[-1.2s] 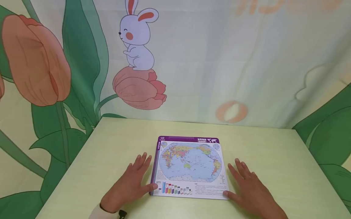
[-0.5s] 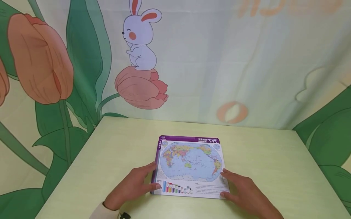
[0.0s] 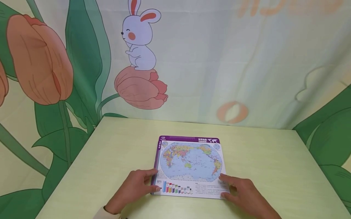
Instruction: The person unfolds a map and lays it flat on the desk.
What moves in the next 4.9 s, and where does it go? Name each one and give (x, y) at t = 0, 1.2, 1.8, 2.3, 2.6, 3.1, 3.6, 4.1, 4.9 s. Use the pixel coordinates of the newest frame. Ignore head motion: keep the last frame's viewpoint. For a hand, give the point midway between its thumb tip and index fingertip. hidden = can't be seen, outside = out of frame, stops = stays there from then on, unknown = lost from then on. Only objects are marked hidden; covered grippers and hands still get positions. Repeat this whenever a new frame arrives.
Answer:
left hand: (161, 174) (159, 178) (160, 179) (163, 186) (163, 189) (167, 194) (162, 177) (157, 151) (158, 142)
right hand: (216, 181) (216, 184) (216, 183) (219, 174) (220, 174) (222, 168) (201, 175) (169, 191) (163, 197)

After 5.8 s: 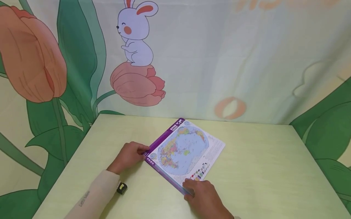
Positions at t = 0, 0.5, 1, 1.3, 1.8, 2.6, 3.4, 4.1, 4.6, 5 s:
left hand: (151, 149) (155, 157) (157, 165) (159, 171) stops
right hand: (183, 186) (193, 181) (199, 176) (202, 171) (203, 171) (198, 171) (169, 171) (165, 171) (168, 168) (175, 165)

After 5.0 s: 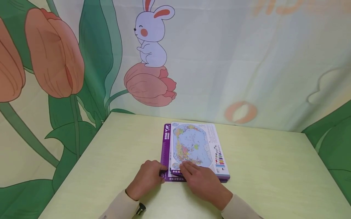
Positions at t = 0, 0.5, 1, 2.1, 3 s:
folding world map with purple border: (194, 151) (194, 151) (195, 150) (204, 153) (208, 161)
left hand: (168, 170) (168, 171) (167, 170) (145, 165) (124, 166)
right hand: (183, 165) (199, 164) (204, 164) (250, 161) (272, 192)

